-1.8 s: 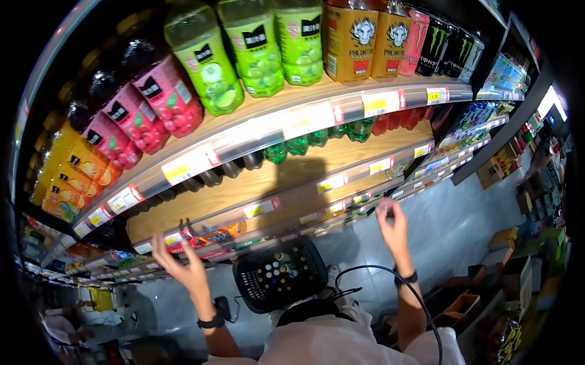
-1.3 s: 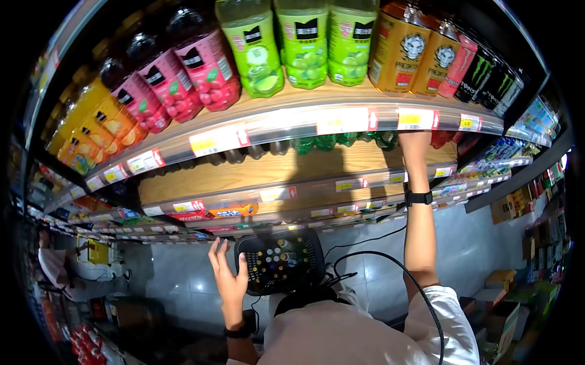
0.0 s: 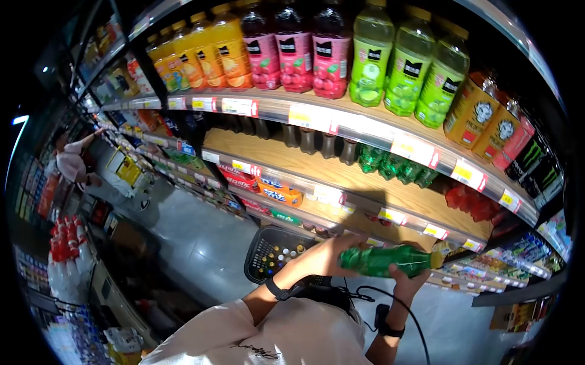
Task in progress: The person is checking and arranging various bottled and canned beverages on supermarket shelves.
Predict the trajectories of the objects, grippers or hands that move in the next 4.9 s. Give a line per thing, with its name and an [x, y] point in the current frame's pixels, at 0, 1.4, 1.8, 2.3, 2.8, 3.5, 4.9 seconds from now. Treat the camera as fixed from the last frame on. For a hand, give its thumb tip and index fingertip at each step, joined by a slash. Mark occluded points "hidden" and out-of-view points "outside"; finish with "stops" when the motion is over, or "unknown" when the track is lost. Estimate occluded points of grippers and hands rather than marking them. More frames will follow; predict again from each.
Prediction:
green Sprite bottle with yellow cap: [388, 261] [451, 204] [453, 190] [441, 188] stops
red drink bottle with blue cap: [458, 196] [458, 196] [458, 196] [458, 196] [458, 196] [461, 196] [388, 264]
left hand: [357, 267]/[362, 222] [316, 257]/[320, 247] [307, 259]/[309, 252] [307, 264]/[311, 255] [307, 267]/[310, 259] [303, 274]/[307, 265] [363, 286]/[373, 258]
right hand: [390, 262]/[412, 240] [441, 208]/[468, 196] [449, 188]/[473, 181] [450, 178]/[461, 176] [456, 179]/[466, 174] [478, 179]/[487, 174] [377, 275]/[404, 237]

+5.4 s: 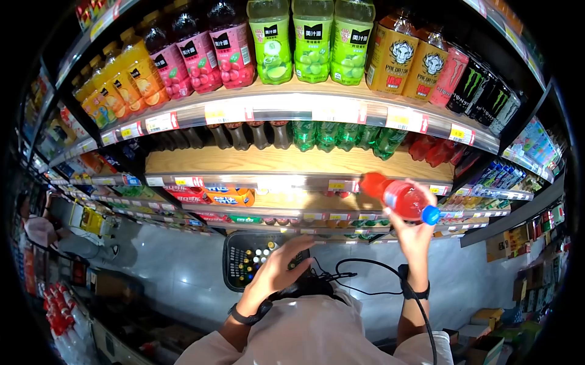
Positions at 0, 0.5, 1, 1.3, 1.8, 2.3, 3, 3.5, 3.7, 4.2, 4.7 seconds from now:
red drink bottle with blue cap: [399, 198] [419, 147] [410, 146] [411, 147] [403, 144] stops
Coca-Cola bottle with yellow cap: [333, 192] [333, 192] [333, 192] [333, 192] [333, 192] [333, 192] [321, 218] [319, 243] [314, 244] [333, 196] [327, 190]
left hand: [309, 258]/[312, 240] [280, 264]/[278, 251] [271, 264]/[269, 251] [267, 263]/[265, 250] [253, 263]/[249, 254] [230, 269]/[227, 261] [267, 255]/[262, 236] [297, 267]/[294, 250] [293, 261]/[290, 244] [251, 269]/[248, 260] [240, 272]/[238, 265]
right hand: [386, 208]/[415, 181] [412, 151]/[433, 136] [414, 134]/[425, 126] [413, 134]/[424, 127] [352, 217]/[345, 206] [330, 179]/[332, 183] [311, 229]/[315, 204] [314, 238]/[317, 229] [305, 251]/[309, 228] [326, 203]/[332, 189] [326, 189]/[333, 181]

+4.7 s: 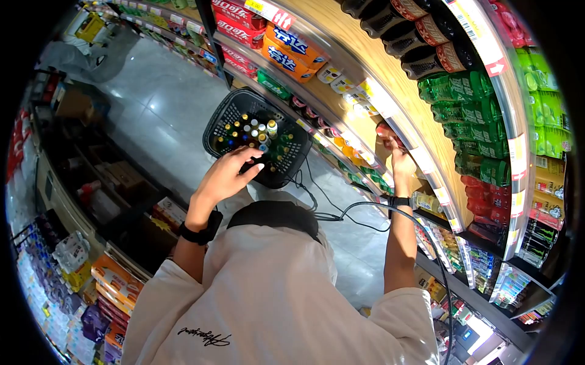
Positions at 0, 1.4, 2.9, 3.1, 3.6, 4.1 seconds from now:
Coca-Cola bottle with yellow cap: [391, 145] [391, 145] [311, 161] [319, 155] [330, 166] [397, 161]
left hand: [259, 165]/[260, 152] [276, 165]/[266, 123] [269, 162]/[286, 140] [280, 155]/[290, 126] [302, 164]/[314, 138] [256, 135]/[260, 116]
right hand: [392, 137]/[403, 136] [416, 154]/[425, 153] [315, 150]/[338, 147] [327, 138]/[348, 143] [328, 157]/[337, 149] [393, 160]/[408, 159]

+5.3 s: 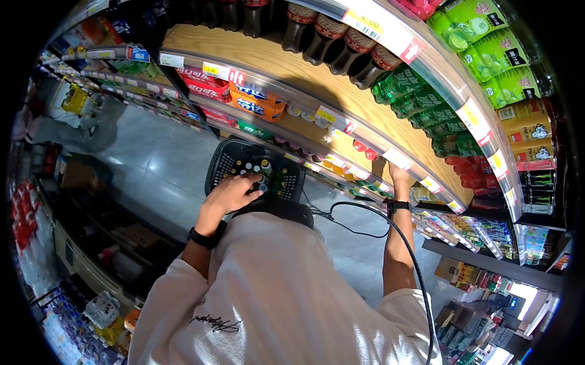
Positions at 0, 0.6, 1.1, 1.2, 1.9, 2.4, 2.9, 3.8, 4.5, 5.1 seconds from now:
green-label bottle with yellow cap: hidden hidden hidden hidden [400, 177] [397, 188] [348, 197] [346, 210] [392, 178] [400, 174]
left hand: [261, 191]/[259, 174] [256, 192]/[253, 176] [262, 191]/[260, 176] [264, 191]/[263, 177] [265, 194]/[265, 177] [273, 192]/[275, 175] [313, 196]/[322, 160] [306, 220]/[329, 188] [302, 183]/[308, 170] [274, 166]/[276, 152]
right hand: [388, 153]/[394, 148] [397, 167]/[404, 164] [403, 161]/[409, 160] [402, 161]/[408, 160] [405, 175]/[405, 183] [413, 206]/[401, 203] [398, 211]/[387, 202] [389, 193]/[375, 189] [408, 189]/[402, 190] [412, 166]/[413, 166]

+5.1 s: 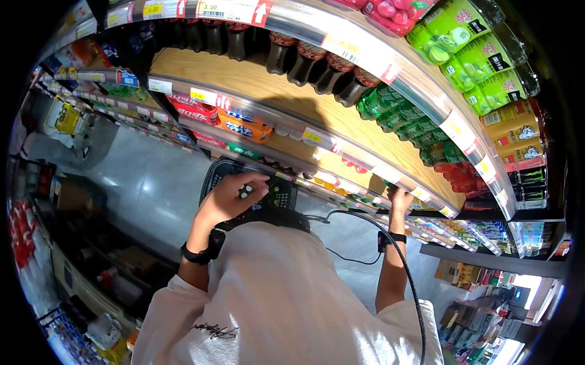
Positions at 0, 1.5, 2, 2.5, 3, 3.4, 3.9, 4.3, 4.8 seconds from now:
black Monster energy can: hidden hidden [530, 175] [530, 175] [530, 175] [543, 217] [481, 254] [502, 225] [510, 209]
left hand: [264, 191]/[265, 177] [262, 204]/[262, 192] [266, 209]/[267, 194] [305, 221]/[308, 209] [386, 202]/[385, 187] [405, 214]/[407, 197] [461, 272]/[468, 242] [506, 235]/[498, 214] [502, 229]/[512, 201]
right hand: [402, 177]/[403, 177] [390, 172]/[393, 170] [379, 200]/[394, 195] [497, 209]/[502, 208] [537, 173]/[550, 179] [539, 217]/[553, 241] [487, 275]/[522, 264] [508, 245]/[528, 222] [506, 230]/[516, 207]

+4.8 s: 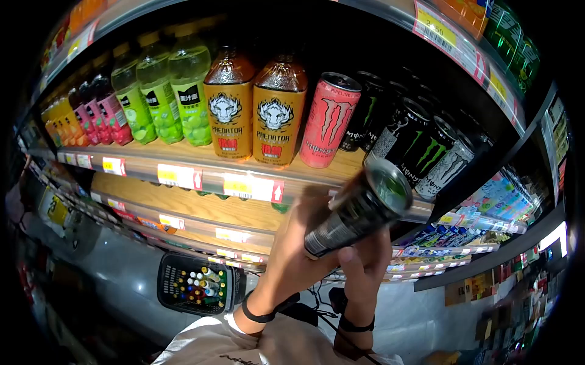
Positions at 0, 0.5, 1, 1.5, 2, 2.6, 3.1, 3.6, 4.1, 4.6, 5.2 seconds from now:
black Monster energy can: [356, 210] [348, 223] [340, 225] [387, 198] [376, 145] [367, 134] stops
black Monster energy can: [398, 133] [398, 133] [398, 133] [398, 133] [398, 133] [398, 133] [398, 133] [398, 174] [287, 222] [292, 214] [286, 214]
left hand: [348, 248]/[329, 199] [322, 240]/[317, 209] [308, 241]/[323, 203] [299, 221]/[299, 197] [296, 233]/[302, 216] [291, 237]/[298, 225] [289, 239]/[296, 227] [300, 248]/[308, 224] [248, 232]/[301, 224] [269, 242]/[295, 201] [257, 238]/[289, 200]
right hand: [330, 249]/[359, 201] [326, 235]/[334, 182] [306, 253]/[342, 188] [345, 198]/[421, 166] [354, 158]/[407, 138] [357, 154]/[395, 128] [393, 139]/[424, 117] [385, 177]/[453, 178] [283, 226]/[343, 170] [297, 220]/[344, 169] [290, 226]/[335, 175]

